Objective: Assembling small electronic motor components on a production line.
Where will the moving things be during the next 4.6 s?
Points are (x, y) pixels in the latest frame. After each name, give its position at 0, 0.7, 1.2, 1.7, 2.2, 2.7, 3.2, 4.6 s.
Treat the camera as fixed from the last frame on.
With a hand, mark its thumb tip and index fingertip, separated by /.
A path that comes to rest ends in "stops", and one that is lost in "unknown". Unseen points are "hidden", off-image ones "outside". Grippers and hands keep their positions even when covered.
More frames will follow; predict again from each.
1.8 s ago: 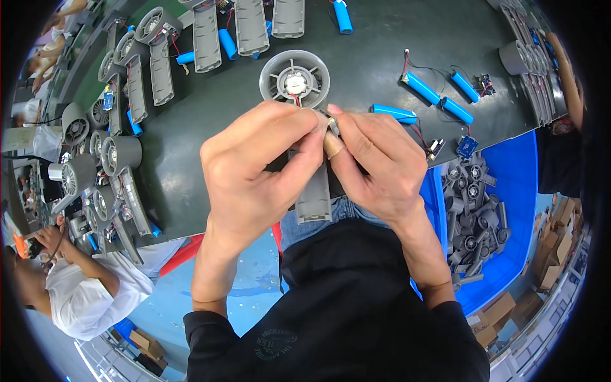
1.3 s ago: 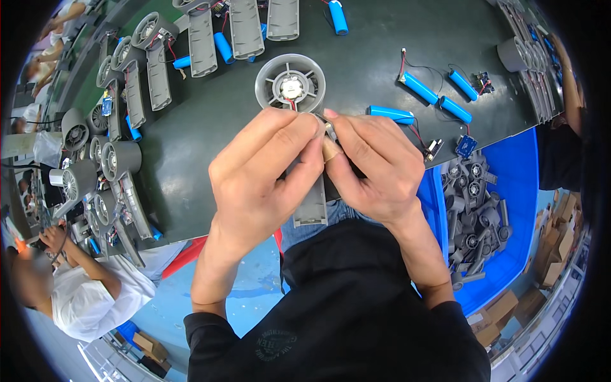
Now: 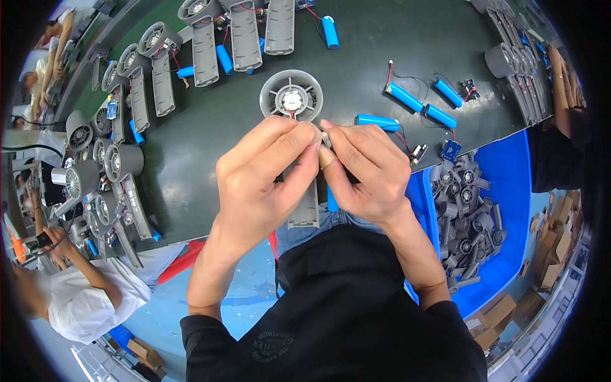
gray fan housing with motor: (294, 113) (292, 113) (299, 131) (316, 101) outside outside stops
gray fan housing with motor: hidden hidden hidden outside outside outside outside (295, 104)
circuit board with wired blue battery: (326, 139) (326, 143) (330, 139) (373, 131) hidden (130, 4) stops
circuit board with wired blue battery: (451, 150) (451, 150) (451, 150) (451, 150) (451, 150) (451, 150) (451, 150) (482, 122)
left hand: (309, 147)/(311, 135) (301, 148)/(307, 136) (288, 133)/(282, 74) (289, 131)/(250, 7) outside outside outside (307, 141)/(313, 120)
right hand: (328, 149)/(328, 128) (333, 153)/(323, 137) (341, 153)/(334, 124) (363, 152)/(371, 107) outside outside (426, 16)/(422, 14) (484, 135)/(477, 94)

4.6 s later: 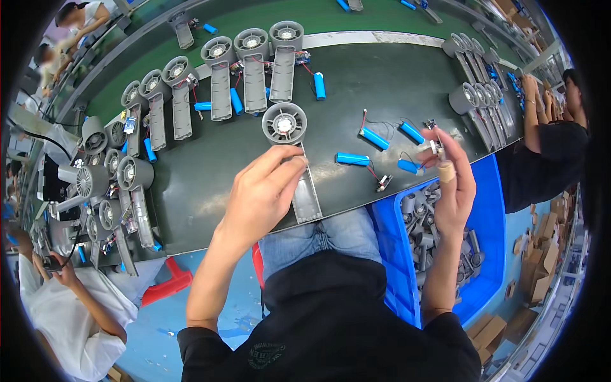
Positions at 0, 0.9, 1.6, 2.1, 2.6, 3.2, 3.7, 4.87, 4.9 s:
circuit board with wired blue battery: (434, 150) (328, 148) (312, 157) (324, 158) (330, 160) (332, 158) (334, 161) (313, 154) (313, 154)
left hand: (298, 171)/(303, 155) (294, 155)/(297, 147) (294, 160)/(296, 148) (292, 158)/(295, 151) (297, 163)/(300, 151) stops
right hand: (438, 160)/(432, 129) (331, 159)/(324, 138) (312, 165)/(310, 148) (312, 159)/(309, 149) (316, 160)/(312, 150) (320, 161)/(313, 152) (332, 169)/(326, 134) (317, 167)/(317, 146) (317, 167)/(317, 146)

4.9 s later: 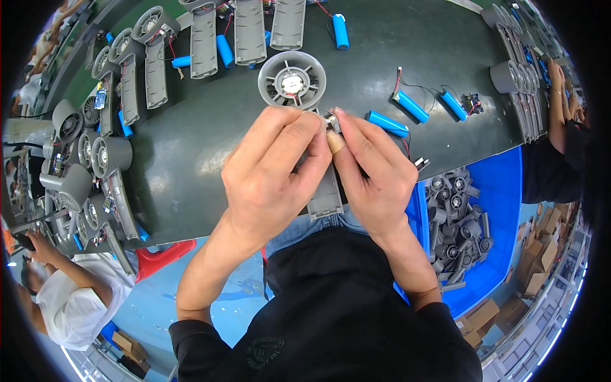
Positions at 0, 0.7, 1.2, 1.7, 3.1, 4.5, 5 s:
gray fan housing with motor: (298, 100) (298, 99) (297, 98) (297, 96) (311, 98) outside outside
circuit board with wired blue battery: (333, 123) (333, 121) (332, 121) (334, 119) (342, 130) outside outside
left hand: (314, 134)/(317, 125) (311, 135)/(318, 118) (313, 134)/(318, 119) (313, 131)/(319, 119) (317, 131)/(324, 118) outside outside
right hand: (335, 139)/(338, 111) (331, 135)/(336, 109) (330, 135)/(337, 109) (332, 133)/(338, 107) (338, 138)/(340, 114) outside outside

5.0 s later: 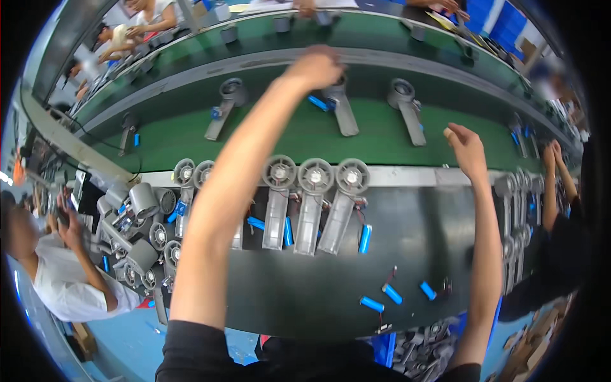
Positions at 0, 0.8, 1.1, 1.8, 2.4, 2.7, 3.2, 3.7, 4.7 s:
gray fan housing with motor: (487, 250) (487, 247) (448, 266) (340, 294) (334, 276) stops
circuit board with wired blue battery: (384, 328) (381, 326) (350, 327) (355, 343) (380, 313) (362, 301) (355, 301) (353, 303) (352, 306)
left hand: (343, 69)/(332, 64) (359, 299)/(365, 289) (323, 295)/(326, 284) (327, 331)/(323, 322) (341, 298)/(350, 292) (342, 300)/(346, 296) (340, 299)/(343, 296) stops
right hand: (445, 129)/(448, 127) (482, 266)/(486, 264) (438, 292)/(445, 289) (347, 329)/(363, 325) (376, 312)/(374, 299) (360, 302)/(358, 287) (351, 300)/(354, 285) (348, 301)/(355, 282) (345, 301)/(352, 288)

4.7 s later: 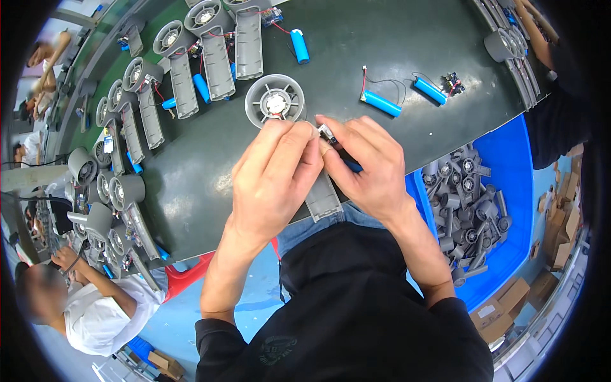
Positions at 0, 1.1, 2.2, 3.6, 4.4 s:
gray fan housing with motor: (283, 113) (286, 113) (293, 114) hidden (297, 113)

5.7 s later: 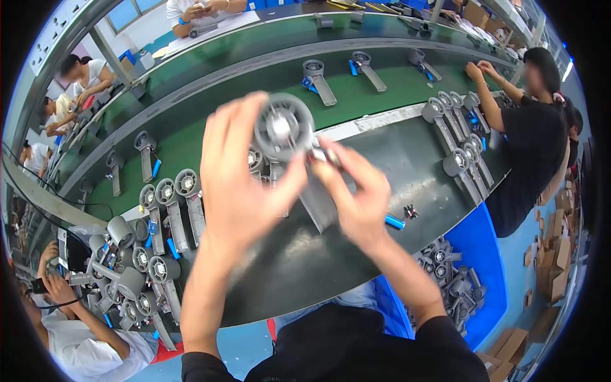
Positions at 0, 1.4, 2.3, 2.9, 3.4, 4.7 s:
gray fan housing with motor: (292, 148) (235, 130) stops
gray fan housing with motor: (460, 170) (408, 129) (364, 183) (364, 183) (319, 242) (317, 228)
circuit board with wired blue battery: (325, 155) (248, 126) stops
blue battery with connector lead: hidden (351, 242) (443, 191) (446, 203) stops
circuit board with wired blue battery: (411, 211) (411, 211) (411, 211) (412, 212) (375, 256) (338, 242)
left hand: (287, 156)/(262, 101) (345, 249)/(350, 239) (364, 204)/(352, 180) (327, 242)/(299, 200) (309, 268)/(311, 248) (322, 244)/(325, 239)
right hand: (316, 169)/(316, 140) (409, 149)/(422, 146) (442, 198)/(447, 192) (408, 211)/(413, 206) (375, 259)/(369, 244) (337, 248)/(337, 231)

